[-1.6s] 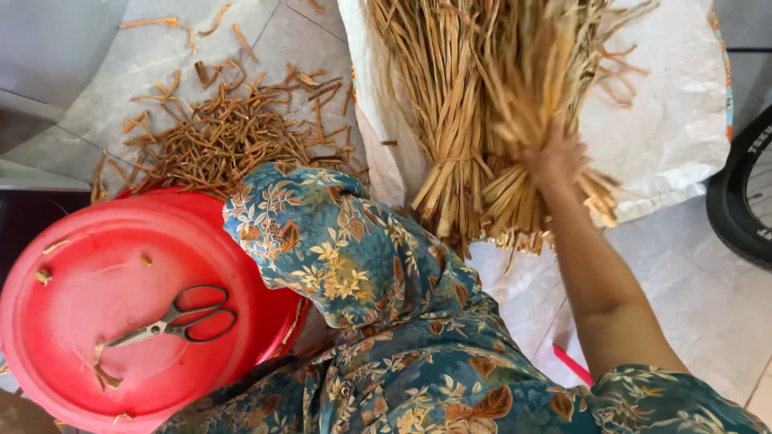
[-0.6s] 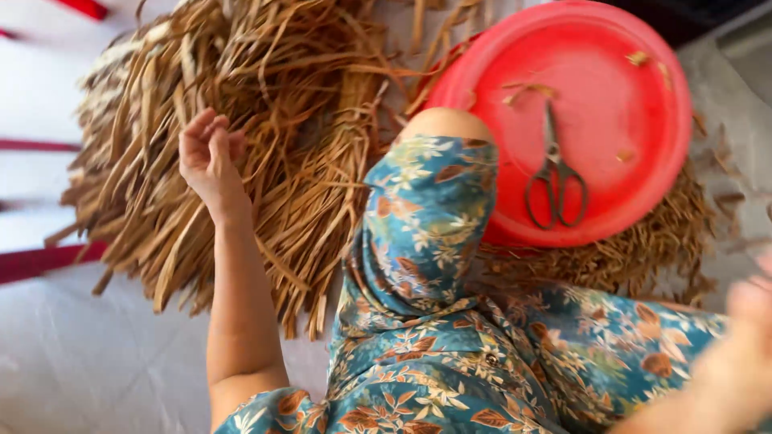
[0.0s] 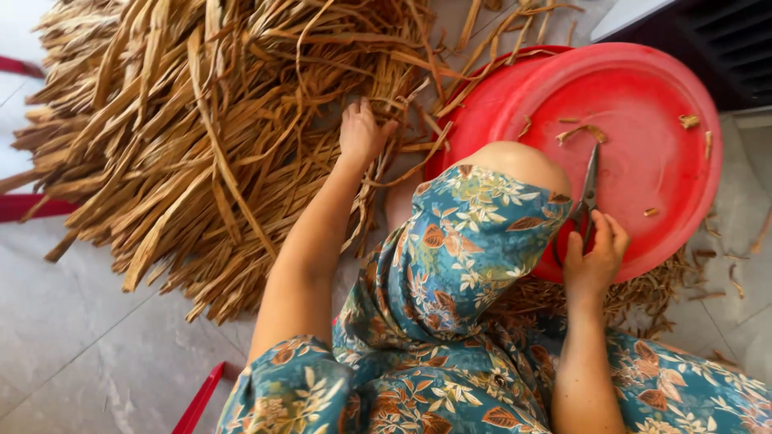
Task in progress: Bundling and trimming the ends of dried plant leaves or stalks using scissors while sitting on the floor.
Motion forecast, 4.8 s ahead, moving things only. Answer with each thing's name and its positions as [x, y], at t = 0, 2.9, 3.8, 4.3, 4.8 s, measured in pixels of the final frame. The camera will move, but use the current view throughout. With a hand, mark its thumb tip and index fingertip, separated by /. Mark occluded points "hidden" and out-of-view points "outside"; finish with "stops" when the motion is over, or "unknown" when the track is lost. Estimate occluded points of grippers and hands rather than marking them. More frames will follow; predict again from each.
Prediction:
black-handled scissors: [586, 205] [604, 223] [617, 303] [565, 295] [632, 297]
tied bundle of long dried stalks: [374, 102] outside [507, 130] [508, 106] [506, 92]
left hand: [391, 122]/[365, 97] outside [318, 32]/[343, 10] [335, 43]/[336, 13] [396, 58]/[408, 57]
right hand: [578, 232]/[600, 211] [574, 249]/[615, 232] [614, 330]/[633, 314] [564, 301]/[580, 297] [534, 155]/[563, 129]

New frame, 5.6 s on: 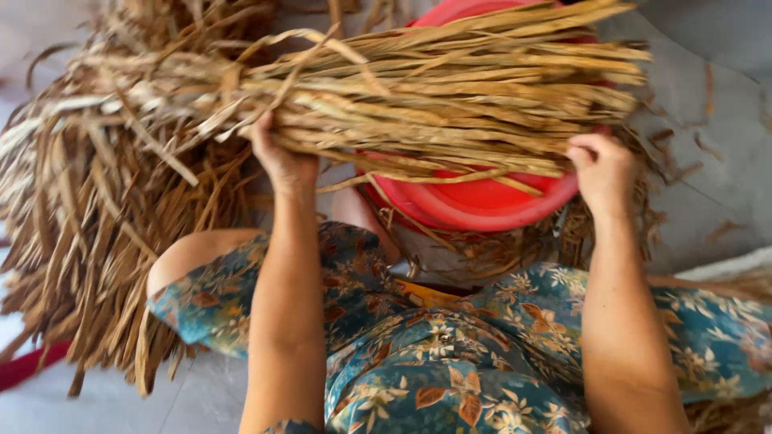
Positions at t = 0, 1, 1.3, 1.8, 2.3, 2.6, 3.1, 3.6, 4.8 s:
tied bundle of long dried stalks: [398, 102] [391, 105] [392, 103] [395, 107] [395, 101] [389, 99] [353, 111] [365, 103] [295, 100]
left hand: [262, 115]/[275, 99] [238, 113]/[257, 84] [240, 114]/[257, 85] [236, 116]/[253, 88] [258, 118]/[265, 97] [264, 117]/[265, 96] [281, 139]/[274, 101] [318, 138]/[297, 99] [216, 74]/[216, 31]
right hand: [573, 148]/[577, 139] [562, 106]/[571, 104] [535, 120]/[540, 115] [576, 119]/[579, 122] [494, 148]/[500, 144] [559, 146]/[558, 137] [298, 74]/[299, 49] [283, 83]/[260, 25] unknown

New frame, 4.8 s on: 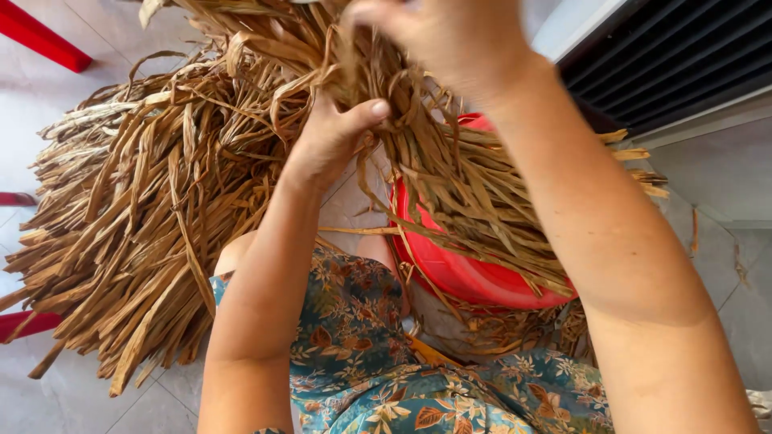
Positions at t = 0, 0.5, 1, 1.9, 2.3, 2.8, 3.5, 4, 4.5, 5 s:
tied bundle of long dried stalks: [416, 139] [433, 159] [435, 155] [429, 139] [426, 146] [429, 145] [439, 157] [452, 173] [484, 143] [434, 114]
thin dried binding strand: hidden hidden hidden hidden hidden hidden [370, 262] [447, 351] [437, 349] hidden
left hand: [370, 96]/[370, 58] [360, 62]/[356, 48] [369, 62]/[349, 56] [340, 42]/[364, 38] [348, 40]/[361, 32] [339, 41]/[344, 31] [252, 32]/[274, 8] outside outside [199, 0]/outside

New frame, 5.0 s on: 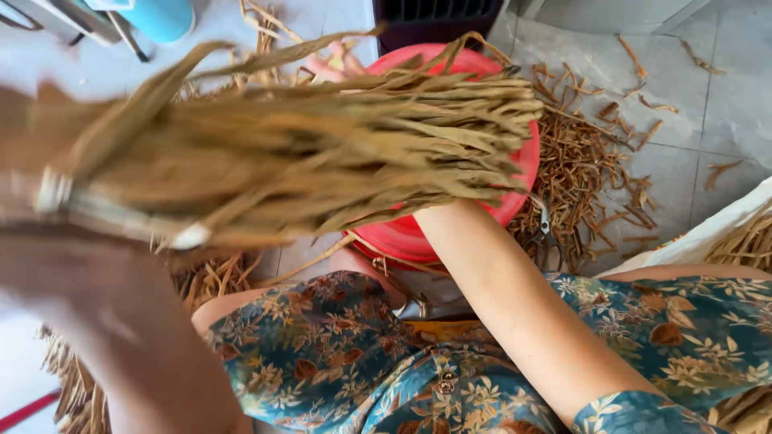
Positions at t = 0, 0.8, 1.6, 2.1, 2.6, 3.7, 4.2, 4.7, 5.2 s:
tied bundle of long dried stalks: [277, 157] [416, 212] [419, 188] [426, 191] [383, 202] [451, 150] [444, 151] [427, 163] [412, 163]
left hand: [5, 216]/[50, 174] [271, 233]/[239, 182] [419, 205]/[402, 151] [415, 186]/[417, 154] [418, 188]/[415, 158] [456, 202]/[443, 107] [460, 198]/[438, 111] [432, 109]/[438, 81] [382, 118]/[373, 119]
right hand: [286, 163]/[270, 162] [395, 195]/[388, 191] [526, 159]/[521, 155] unknown

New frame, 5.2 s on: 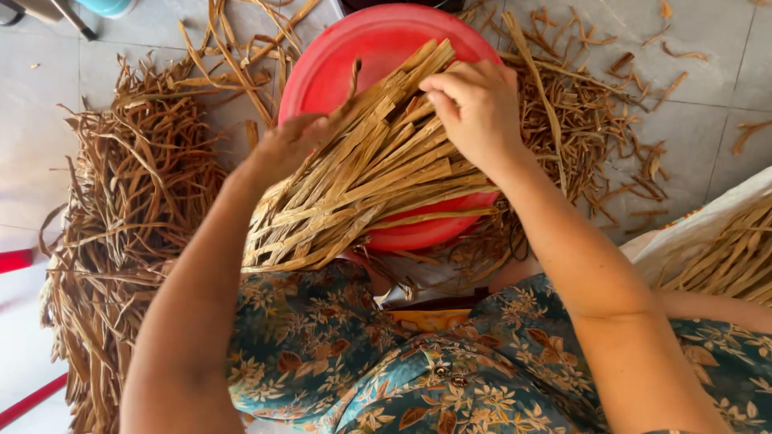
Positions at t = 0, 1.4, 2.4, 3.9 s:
tied bundle of long dried stalks: [350, 175] [347, 184] [360, 184] [370, 159]
left hand: [318, 116]/[314, 112] [339, 129]/[323, 109] [373, 99]/[369, 91] [396, 71]/[402, 70]
right hand: [427, 93]/[424, 90] [446, 83]/[461, 81] [443, 83]/[445, 83] [450, 48]/[451, 34]

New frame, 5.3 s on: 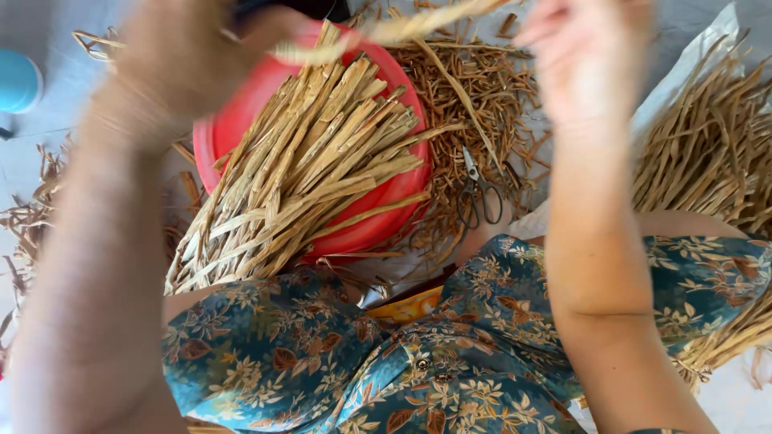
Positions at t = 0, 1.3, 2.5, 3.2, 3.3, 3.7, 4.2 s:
black-handled scissors: [475, 182] [555, 131] [480, 179] hidden hidden hidden [468, 185]
single dried stalk with brown tip: [392, 30] [364, 19] hidden hidden hidden hidden hidden
left hand: [331, 42]/[319, 11] [348, 47]/[355, 24] [159, 64]/[149, 65] [272, 106]/[245, 99] [276, 108]/[249, 97] [320, 173]/[269, 85] [281, 138]/[243, 85]
right hand: outside [539, 170]/[553, 121] [475, 184]/[489, 163] [386, 147]/[396, 142] [389, 137]/[399, 130] [348, 106]/[354, 103] [366, 167]/[363, 161]

